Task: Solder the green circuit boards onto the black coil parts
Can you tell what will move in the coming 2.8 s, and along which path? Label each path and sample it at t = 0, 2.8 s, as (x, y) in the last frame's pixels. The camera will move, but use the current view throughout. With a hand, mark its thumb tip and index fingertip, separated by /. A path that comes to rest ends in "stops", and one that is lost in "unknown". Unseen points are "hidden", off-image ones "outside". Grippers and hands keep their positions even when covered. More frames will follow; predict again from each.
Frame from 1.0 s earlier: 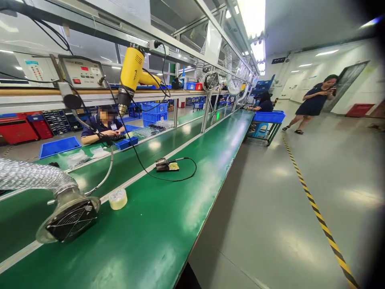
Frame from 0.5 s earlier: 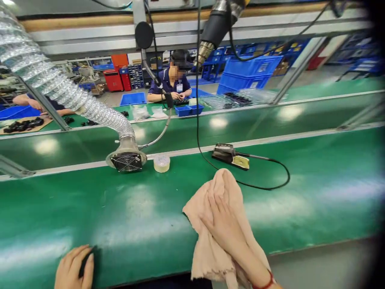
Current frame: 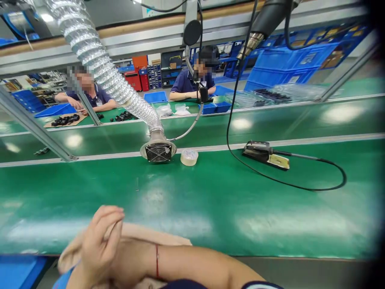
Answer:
peach cloth: (123, 245) (62, 204)
left hand: (118, 219)/(125, 215) outside/(34, 286)
right hand: (113, 275)/(105, 277) (29, 212)/(29, 209)

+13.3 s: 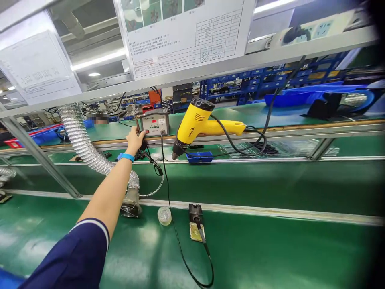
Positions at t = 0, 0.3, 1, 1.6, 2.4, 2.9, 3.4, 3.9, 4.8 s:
black-handled soldering iron: (200, 230) (200, 230) (190, 240) (168, 246) (167, 252) (166, 253) (164, 260) (162, 256) (167, 261)
yellow-handled pliers: hidden hidden outside (192, 278) (192, 285) (191, 288) outside outside outside
metal soldering iron sleeve with nut: hidden hidden (202, 234) (188, 245) (187, 253) (187, 256) (187, 262) (183, 255) (187, 258)
small metal soldering tip: hidden hidden (208, 229) (197, 241) (196, 249) (196, 253) (196, 258) (192, 250) (196, 252)
left hand: (145, 129)/(139, 130) (148, 154)/(146, 152) (192, 250)/(190, 251) (168, 259)/(171, 257) (169, 265)/(166, 266) (169, 268)/(166, 268) (168, 272)/(166, 276) (166, 267)/(163, 273) (169, 268)/(168, 277)

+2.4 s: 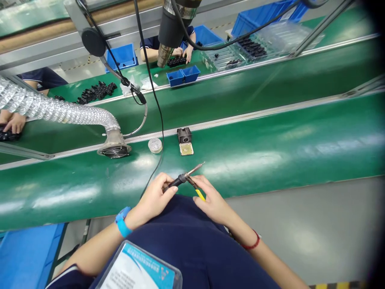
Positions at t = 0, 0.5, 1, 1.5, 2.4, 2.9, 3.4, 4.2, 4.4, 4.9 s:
black-handled soldering iron: (176, 182) (175, 183) (174, 189) (173, 189) (178, 191) (179, 194) (176, 193) (164, 186) (161, 187) (160, 189)
yellow-handled pliers: (197, 189) (197, 192) (197, 195) (195, 195) (197, 194) (198, 197) (195, 197) (186, 190) stops
metal soldering iron sleeve with nut: (191, 172) (192, 174) (192, 178) (188, 176) (192, 176) (193, 180) (191, 180) (177, 170) (179, 174) (179, 176)
small metal soldering tip: (199, 166) (201, 169) (200, 173) (197, 169) (201, 168) (201, 172) (198, 174) (183, 162) (188, 168) (188, 170)
left hand: (176, 187)/(173, 187) (176, 189)/(173, 189) (176, 192)/(174, 194) (174, 191)/(172, 194) (177, 190)/(177, 195) (179, 195)/(178, 199) (177, 197)/(173, 198) (166, 188)/(166, 191) (165, 191)/(161, 192) (167, 191)/(164, 190)
right hand: (197, 198)/(183, 180) (196, 199)/(184, 181) (194, 200)/(183, 183) (194, 203)/(184, 186) (196, 201)/(184, 186) (197, 204)/(186, 191) (196, 203)/(185, 192) (188, 199)/(176, 186) stops

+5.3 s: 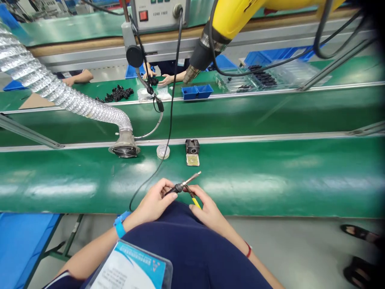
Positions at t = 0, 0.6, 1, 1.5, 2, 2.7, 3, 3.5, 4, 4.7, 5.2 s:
black-handled soldering iron: (175, 189) (175, 192) (176, 194) (175, 194) (170, 196) (172, 190) (169, 189) (160, 185) (159, 182) (161, 180) (168, 179)
yellow-handled pliers: (194, 198) (193, 201) (193, 201) (199, 198) (198, 193) (196, 187) (195, 185) (199, 148) (197, 144) (204, 142) (196, 165)
metal soldering iron sleeve with nut: (189, 180) (191, 183) (188, 182) (186, 183) (189, 170) (191, 160) stops
small metal soldering tip: (198, 174) (199, 177) (195, 175) (193, 176) (183, 184) (185, 176) (181, 176) (193, 146) hidden hidden hidden
small metal soldering tip: hidden hidden hidden hidden hidden hidden hidden hidden hidden (197, 139) (184, 159)
left hand: (176, 195)/(174, 192) (176, 198)/(173, 194) (176, 195)/(175, 197) (175, 193)/(174, 197) (169, 196)/(168, 199) (171, 188)/(171, 194) (169, 185)/(169, 196) (160, 183)/(161, 189) (159, 180)/(160, 185) (160, 178)/(161, 184) (170, 179)/(168, 184)

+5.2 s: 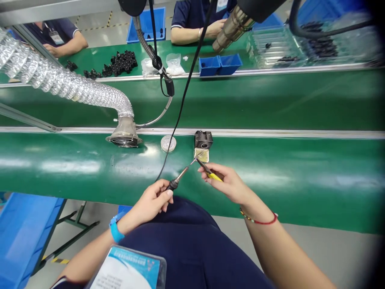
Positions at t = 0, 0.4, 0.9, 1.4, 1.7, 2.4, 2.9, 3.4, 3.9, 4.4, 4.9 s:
black-handled soldering iron: (171, 187) (173, 199) (175, 206) (173, 215) (172, 218) (165, 188) (164, 189) (168, 190) (169, 191) (167, 205) (156, 179)
yellow-handled pliers: (209, 172) (215, 184) (218, 188) (217, 193) (215, 199) (214, 172) (209, 165) (206, 173) (193, 190) (196, 198) (191, 202)
metal soldering iron sleeve with nut: (200, 154) (200, 154) (200, 154) (200, 154) (200, 154) (200, 154) (200, 154) (194, 162) (179, 180) (182, 185) (159, 163)
small metal soldering tip: (194, 161) (197, 170) (200, 179) (202, 182) (197, 190) (177, 173) (174, 174) (181, 175) (183, 174) (188, 178) (160, 153)
left hand: (174, 190)/(171, 192) (176, 203)/(174, 203) (177, 210)/(176, 215) (173, 212)/(181, 222) (171, 210)/(181, 229) (169, 187)/(169, 192) (167, 189)/(167, 193) (171, 191)/(170, 195) (171, 192)/(171, 198) (166, 197)/(176, 211) (163, 185)/(159, 185)
right hand: (207, 180)/(200, 172) (212, 192)/(203, 183) (218, 196)/(206, 190) (217, 197)/(204, 192) (218, 200)/(203, 198) (210, 172)/(209, 170) (202, 163)/(204, 165) (206, 181)/(200, 175) (200, 198)/(189, 192) (203, 206)/(182, 198) (192, 214)/(182, 202)

